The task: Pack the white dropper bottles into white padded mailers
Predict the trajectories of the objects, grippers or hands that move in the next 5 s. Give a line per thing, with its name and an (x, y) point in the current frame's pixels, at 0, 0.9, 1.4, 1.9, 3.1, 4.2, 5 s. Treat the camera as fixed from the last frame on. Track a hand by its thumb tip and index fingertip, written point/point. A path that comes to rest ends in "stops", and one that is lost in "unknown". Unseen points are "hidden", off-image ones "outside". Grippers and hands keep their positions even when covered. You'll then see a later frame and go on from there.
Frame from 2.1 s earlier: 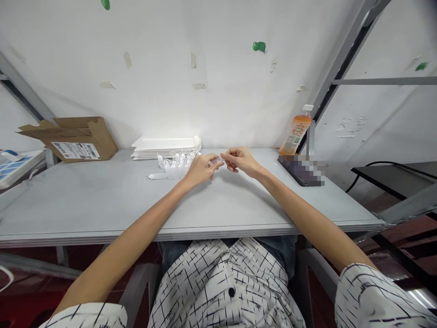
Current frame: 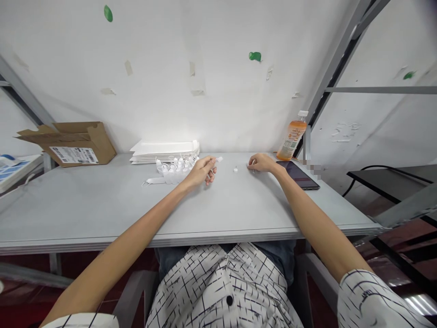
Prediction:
small white dropper bottle: (218, 159) (219, 163) (218, 162) (219, 164) stops
left hand: (221, 158)/(219, 163) (224, 161)/(222, 163) (221, 162)/(224, 160) (223, 165)/(224, 163) stops
right hand: (249, 166)/(250, 167) (224, 162)/(223, 163) (225, 160)/(222, 161) (221, 161)/(221, 164) (221, 171)/(220, 170) (218, 167)/(224, 167) (222, 164)/(223, 164)

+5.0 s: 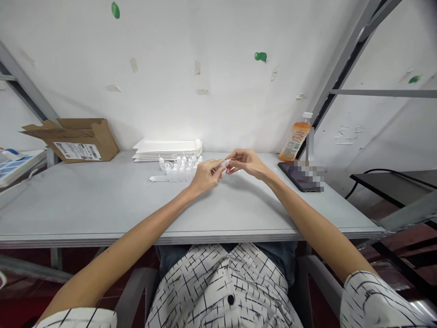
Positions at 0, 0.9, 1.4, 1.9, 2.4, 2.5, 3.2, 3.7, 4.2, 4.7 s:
white dropper cap: hidden hidden hidden hidden hidden hidden hidden (238, 169) (230, 165) (229, 164)
thin white cap tether: hidden hidden hidden (229, 169) (234, 178) (234, 178) (234, 170) (232, 171) stops
right hand: (227, 163)/(227, 164) (229, 161)/(227, 159) (230, 163)/(229, 161) (228, 165)/(227, 167) (231, 168)/(230, 168) (231, 169)/(230, 169) (233, 156)/(232, 159) (238, 172)/(235, 171) (232, 164)/(231, 164) (229, 166)/(229, 167)

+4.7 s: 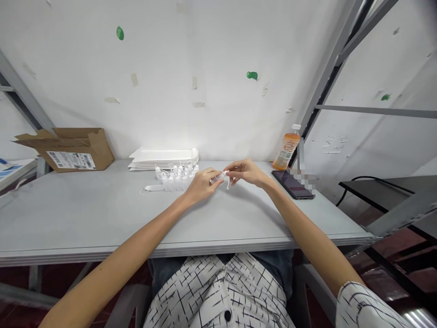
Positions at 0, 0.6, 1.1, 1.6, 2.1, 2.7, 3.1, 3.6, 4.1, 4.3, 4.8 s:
left hand: (224, 179)/(225, 177) (223, 179)/(224, 176) (222, 180)/(225, 177) (220, 177)/(224, 174) (220, 177)/(224, 175) (223, 176)/(224, 181) (224, 179)/(221, 186) (228, 180)/(220, 189) (225, 181)/(221, 189) (224, 179)/(222, 186) (224, 174)/(223, 175)
right hand: (225, 174)/(225, 175) (224, 169)/(225, 172) (221, 169)/(230, 180) (220, 170)/(228, 179) (220, 171)/(226, 178) (220, 169)/(226, 180) (219, 169)/(229, 181) (218, 169)/(229, 184) (219, 171)/(230, 183) (221, 166)/(228, 180) (220, 178)/(217, 178)

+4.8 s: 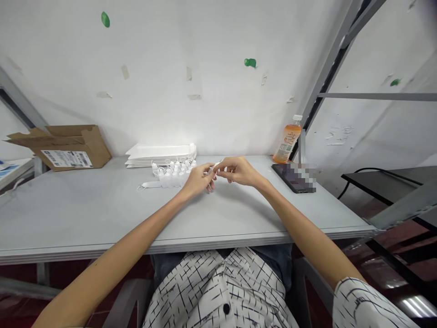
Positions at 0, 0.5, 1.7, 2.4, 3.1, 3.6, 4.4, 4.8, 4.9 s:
left hand: (221, 169)/(221, 170) (223, 173)/(221, 173) (222, 173)/(222, 176) (218, 175)/(215, 181) (219, 172)/(220, 175) (218, 173)/(219, 175) (218, 169)/(220, 173) (218, 168)/(219, 170) (218, 167)/(220, 168)
right hand: (218, 173)/(215, 173) (218, 162)/(222, 166) (219, 160)/(224, 165) (219, 165)/(223, 169) (221, 162)/(223, 167) (222, 162)/(223, 165) (220, 160)/(222, 165) (221, 159)/(221, 163) (222, 157)/(222, 161)

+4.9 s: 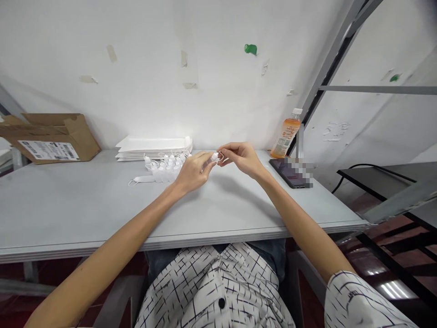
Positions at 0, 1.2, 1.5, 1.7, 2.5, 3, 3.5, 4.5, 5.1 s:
small white dropper bottle: (214, 159) (196, 161) (195, 161) (194, 160) (197, 161) (197, 161) (197, 161) (197, 160) (214, 171)
white dropper cap: (216, 156) (197, 154) (195, 154) (194, 154) (196, 155) (196, 155) (196, 155) (199, 155) (217, 168)
left hand: (214, 162)/(216, 162) (135, 123)/(142, 131) unknown
right hand: (218, 151)/(218, 156) (204, 150)/(201, 155) (200, 150)/(197, 154) (199, 149)/(196, 154) (228, 166)/(232, 174) (228, 166)/(232, 174) (228, 166)/(231, 173) (207, 151)/(202, 154) (220, 166)/(218, 167)

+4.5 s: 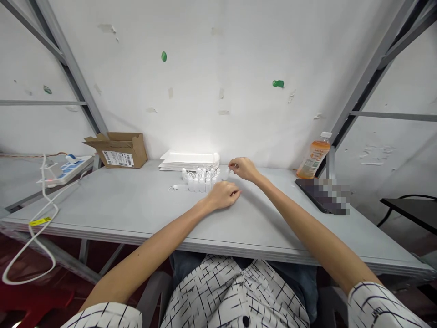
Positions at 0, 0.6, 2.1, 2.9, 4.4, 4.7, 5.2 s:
small white dropper bottle: (226, 174) (243, 185) (241, 188) (243, 185) stops
white dropper cap: (228, 169) (246, 183) hidden hidden hidden hidden hidden
left hand: (240, 191)/(232, 199) (242, 188)/(240, 182) (240, 187)/(241, 186) (243, 182)/(240, 189) (247, 190)/(240, 183) (246, 186)/(241, 188) (245, 187)/(243, 180)
right hand: (234, 167)/(229, 169) (248, 182)/(246, 182) (240, 182)/(242, 189) (245, 177)/(251, 188) stops

